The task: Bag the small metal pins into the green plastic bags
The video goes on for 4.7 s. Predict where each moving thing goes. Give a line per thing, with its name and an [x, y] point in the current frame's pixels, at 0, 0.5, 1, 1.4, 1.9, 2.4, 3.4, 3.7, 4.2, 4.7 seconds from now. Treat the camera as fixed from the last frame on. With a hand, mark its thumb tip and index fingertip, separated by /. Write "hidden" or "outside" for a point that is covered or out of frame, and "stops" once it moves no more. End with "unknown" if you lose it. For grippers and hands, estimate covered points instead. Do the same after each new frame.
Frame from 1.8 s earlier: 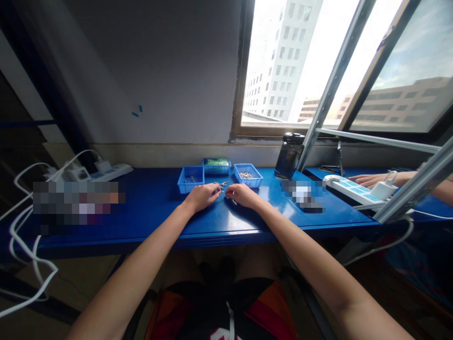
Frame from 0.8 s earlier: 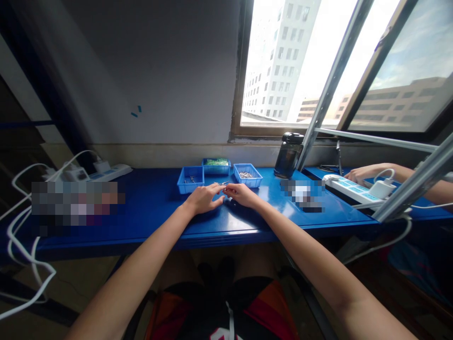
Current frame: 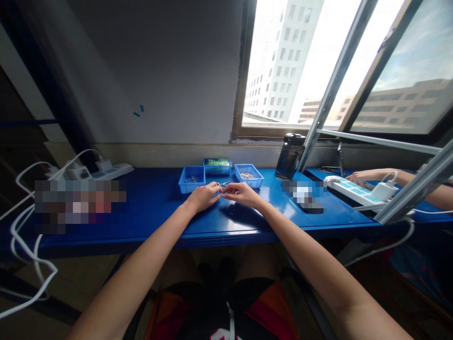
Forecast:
small metal pin: [222, 193] [223, 191] [225, 193] [225, 192] [228, 192] [228, 189] [235, 182] hidden hidden hidden
left hand: [220, 195]/[222, 193] [221, 198]/[221, 197] [223, 196]/[223, 195] [222, 195]/[222, 195] [221, 193]/[219, 196] [218, 193]/[217, 195] [213, 194]/[210, 191] [213, 193]/[211, 190] [213, 193]/[211, 190] [215, 193]/[214, 189]
right hand: [223, 197]/[223, 195] [225, 194]/[226, 195] [225, 197]/[226, 200] [226, 197]/[226, 200] [229, 194]/[229, 195] [229, 190]/[230, 191] [238, 186]/[235, 186] [231, 192]/[227, 186] [226, 194]/[221, 186] [226, 195]/[224, 193]

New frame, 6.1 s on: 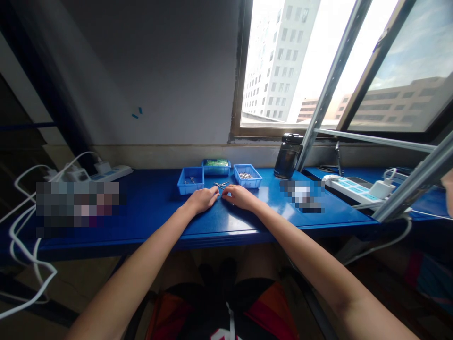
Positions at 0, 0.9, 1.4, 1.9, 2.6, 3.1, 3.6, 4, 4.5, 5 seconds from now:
left hand: [219, 196]/[217, 195] [220, 195]/[223, 193] [218, 195]/[219, 194] [219, 195]/[220, 194] [218, 194]/[219, 194] [220, 198]/[226, 192] [219, 196]/[219, 196] [219, 195]/[218, 196] [222, 199]/[226, 192] [219, 194]/[219, 193]

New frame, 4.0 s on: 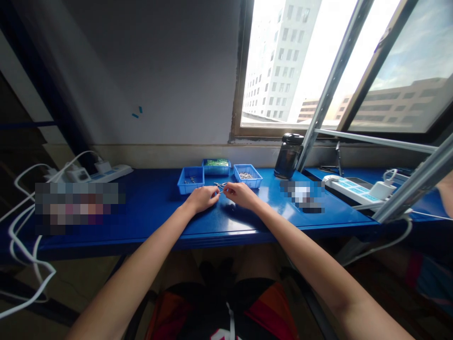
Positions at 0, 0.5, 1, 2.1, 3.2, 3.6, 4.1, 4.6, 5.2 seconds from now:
left hand: [219, 195]/[218, 196] [222, 199]/[226, 192] [219, 194]/[219, 193] [205, 178]/[204, 178] [215, 194]/[213, 193] [215, 194]/[214, 195] [218, 194]/[219, 194] stops

